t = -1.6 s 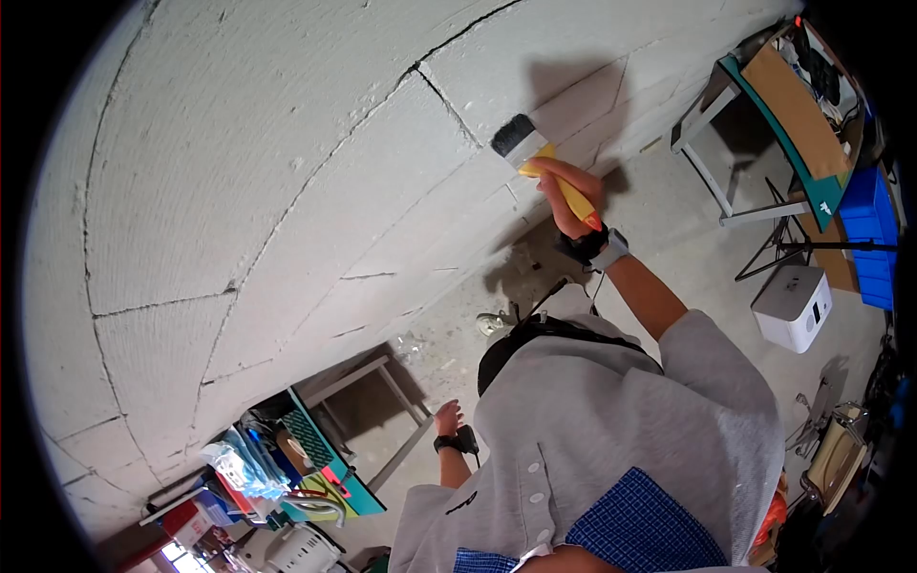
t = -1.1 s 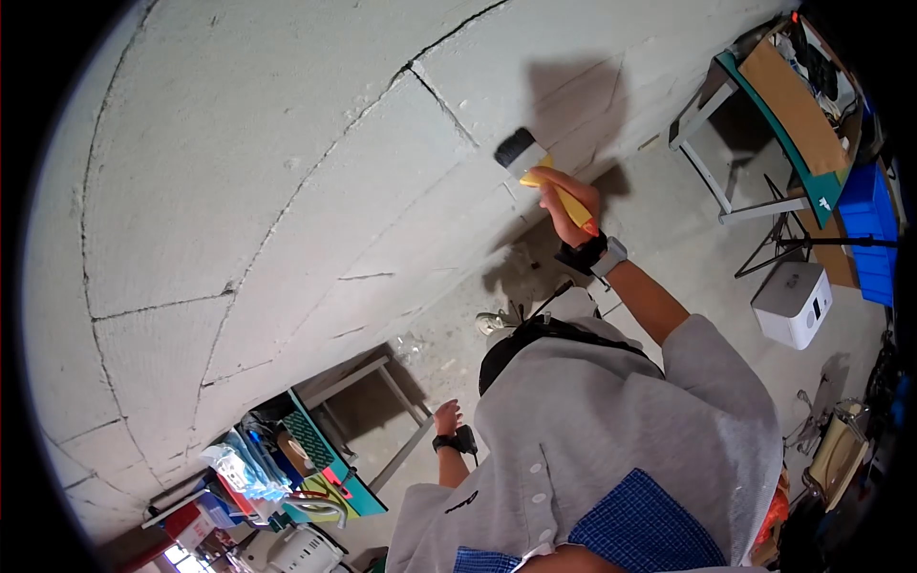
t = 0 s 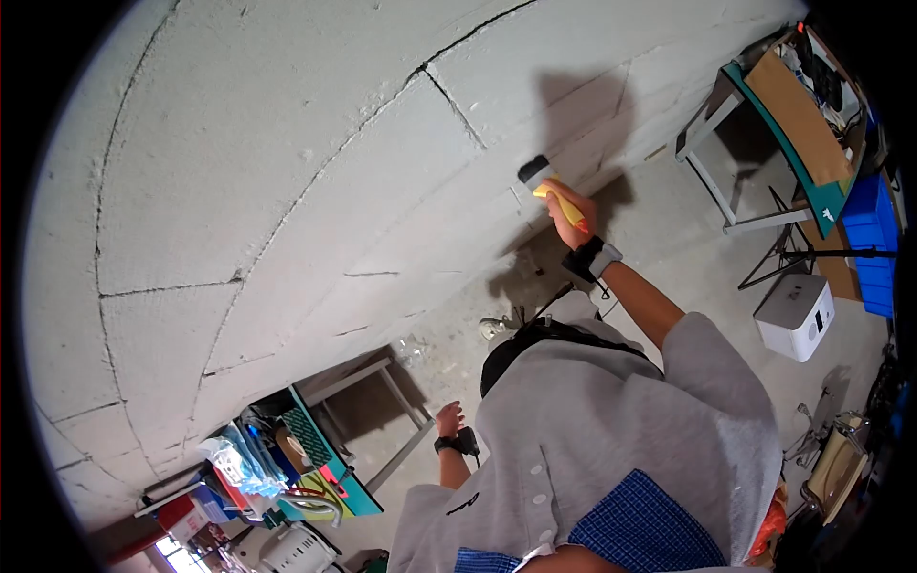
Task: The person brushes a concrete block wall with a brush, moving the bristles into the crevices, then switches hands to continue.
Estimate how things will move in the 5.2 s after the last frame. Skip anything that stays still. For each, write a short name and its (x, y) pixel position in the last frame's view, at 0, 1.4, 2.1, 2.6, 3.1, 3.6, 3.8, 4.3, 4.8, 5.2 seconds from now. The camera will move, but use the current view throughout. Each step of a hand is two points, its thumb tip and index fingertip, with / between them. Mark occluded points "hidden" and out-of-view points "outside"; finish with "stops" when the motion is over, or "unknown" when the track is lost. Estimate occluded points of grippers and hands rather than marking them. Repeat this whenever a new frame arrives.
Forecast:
paintbrush with yellow and red handle: (553, 193) (564, 182) (551, 179) (537, 183) (545, 194) (541, 181) (529, 182) (533, 197) stops
right hand: (550, 192)/(545, 179) (564, 181)/(558, 171) (545, 172)/(537, 160) (536, 181)/(528, 168) (540, 187)/(537, 182) (537, 174)/(528, 163) (525, 183)/(516, 166) (524, 196)/(519, 182) (522, 203)/(515, 191) (524, 196)/(515, 182)

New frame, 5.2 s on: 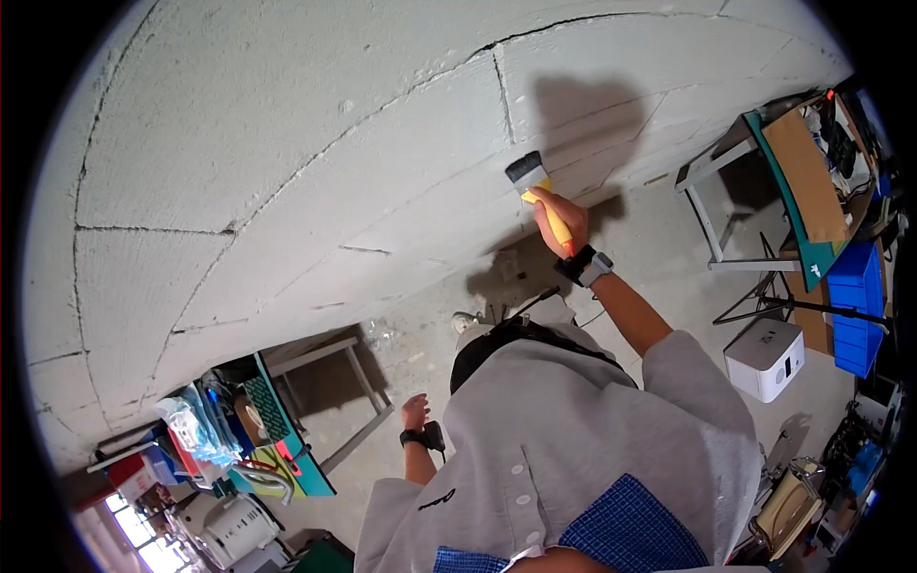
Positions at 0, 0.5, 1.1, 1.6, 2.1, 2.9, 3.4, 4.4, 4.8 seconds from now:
paintbrush with yellow and red handle: (543, 202) (547, 205) (568, 203) (551, 198) (434, 250) (414, 261) (522, 213) (501, 219) (497, 249)
left hand: (422, 395)/(425, 390) (421, 396)/(423, 392) (420, 400)/(422, 395) (426, 407)/(429, 401) (401, 421)/(405, 416) (410, 412)/(415, 406) (418, 407)/(424, 403) (412, 402)/(417, 397) (412, 398)/(416, 392)
right hand: (539, 199)/(534, 184) (544, 205)/(540, 189) (562, 199)/(560, 180) (537, 202)/(538, 195) (430, 253)/(421, 248) (416, 278)/(405, 269) (516, 214)/(510, 205) (502, 226)/(494, 217) (500, 262)/(488, 249)

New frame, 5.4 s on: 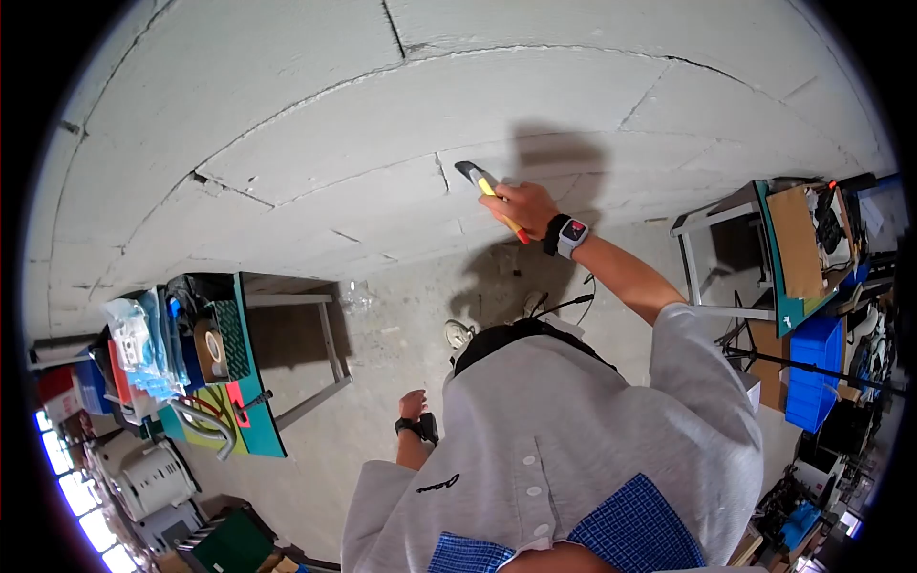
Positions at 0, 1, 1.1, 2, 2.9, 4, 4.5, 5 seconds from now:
paintbrush with yellow and red handle: (493, 199) (505, 214) (486, 213) (628, 196) (510, 205) (499, 221) (491, 214) (545, 206)
left hand: (419, 389)/(424, 384) (409, 379)/(413, 374) (409, 384)/(412, 380) (418, 364)/(421, 361) (418, 400)/(421, 397) (413, 392)/(414, 388) (418, 403)/(421, 400) (416, 380)/(418, 376)
right hand: (497, 206)/(488, 198) (510, 221)/(500, 213) (492, 221)/(482, 215) (626, 203)/(622, 190) (514, 211)/(506, 205) (505, 229)/(496, 222) (499, 218)/(487, 212) (550, 212)/(545, 206)

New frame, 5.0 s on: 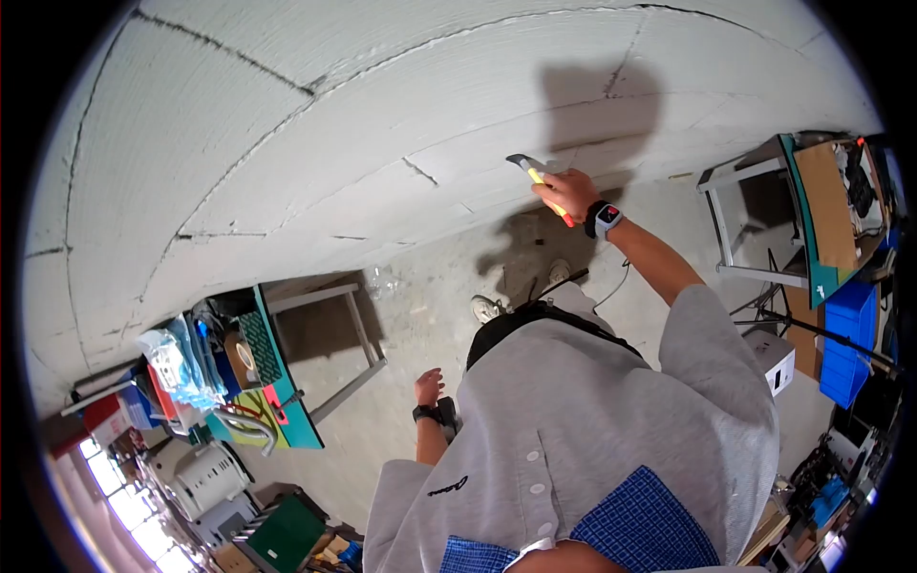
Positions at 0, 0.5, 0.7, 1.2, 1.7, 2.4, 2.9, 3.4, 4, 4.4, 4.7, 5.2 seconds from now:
paintbrush with yellow and red handle: (542, 188) (653, 165) (627, 179) (499, 205) (481, 199) (603, 182) (460, 203) (567, 174) (572, 190) (462, 204) (521, 176) (636, 164)
left hand: (436, 368)/(439, 364) (438, 361)/(440, 357) (441, 360)/(443, 356) (442, 363)/(444, 357) (453, 401)/(457, 396) (436, 358)/(438, 352) (433, 387)/(437, 383) (434, 359)/(438, 355) (431, 361)/(434, 357) (429, 376)/(433, 371) (439, 377)/(445, 372) (427, 336)/(431, 331)
right hand: (547, 193)/(541, 187) (646, 176)/(642, 160) (624, 185)/(622, 174) (509, 209)/(500, 207) (488, 202)/(477, 198) (603, 192)/(597, 179) (473, 208)/(456, 206) (570, 180)/(563, 170) (574, 200)/(567, 191) (471, 211)/(461, 206) (525, 182)/(518, 176) (631, 163)/(630, 155)

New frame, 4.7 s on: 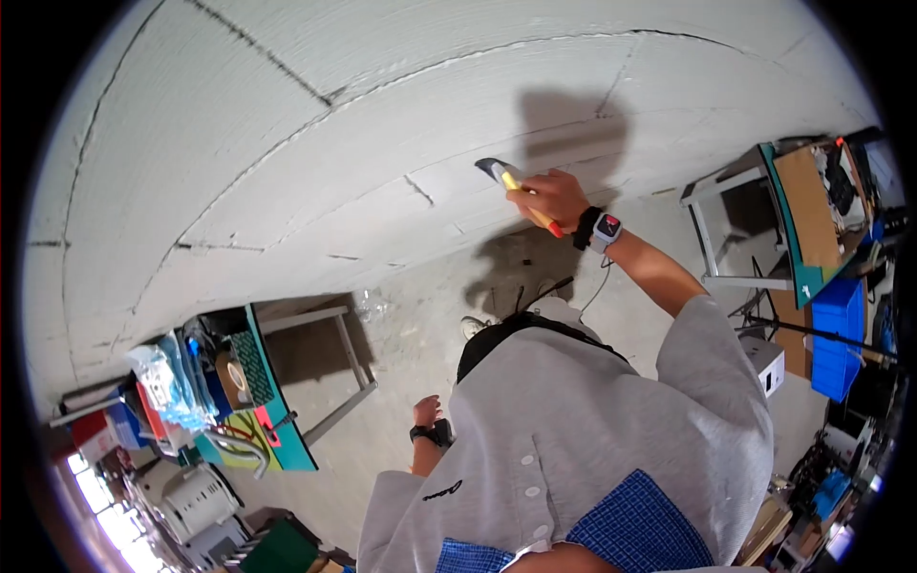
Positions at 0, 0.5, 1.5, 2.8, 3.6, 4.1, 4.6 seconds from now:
paintbrush with yellow and red handle: (519, 193) (625, 180) (522, 187) (648, 250) (541, 280) (629, 333) (711, 274)
left hand: (435, 396)/(440, 391) (422, 355)/(426, 350) (436, 389)/(440, 384) (433, 340)/(436, 337) (476, 300)/(474, 271) (620, 331)/(636, 308) (722, 273)/(720, 270)
right hand: (522, 199)/(515, 193) (621, 179)/(620, 171) (526, 191)/(516, 186) (641, 251)/(644, 247) (539, 289)/(537, 284) (633, 345)/(638, 340) (723, 330)/(724, 320)

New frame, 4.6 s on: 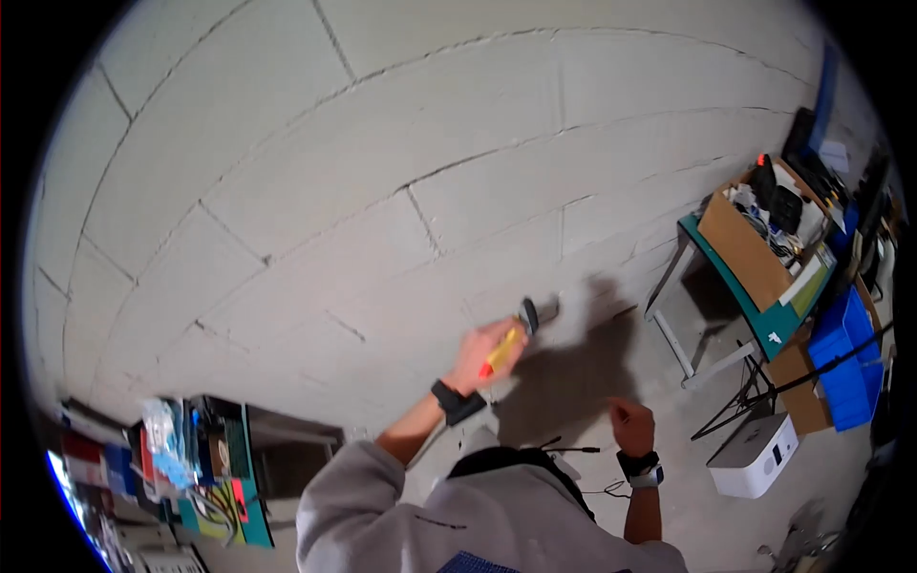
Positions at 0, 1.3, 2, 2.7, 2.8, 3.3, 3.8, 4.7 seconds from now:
paintbrush with yellow and red handle: (509, 340) (387, 247) (385, 241) (374, 246) (400, 240) (325, 267) (273, 297) (249, 322)
left hand: (522, 336)/(521, 334) (392, 243)/(391, 237) (394, 234)/(392, 229) (382, 236)/(383, 229) (406, 231)/(408, 227) (331, 255)/(332, 250) (276, 285)/(277, 281) (250, 317)/(250, 313)
right hand: (614, 406)/(612, 397) (609, 411)/(604, 412) (624, 407)/(619, 409) (629, 421)/(624, 423) (627, 416)/(622, 418) (618, 435)/(615, 437) (597, 435)/(593, 437) (568, 448)/(567, 449)

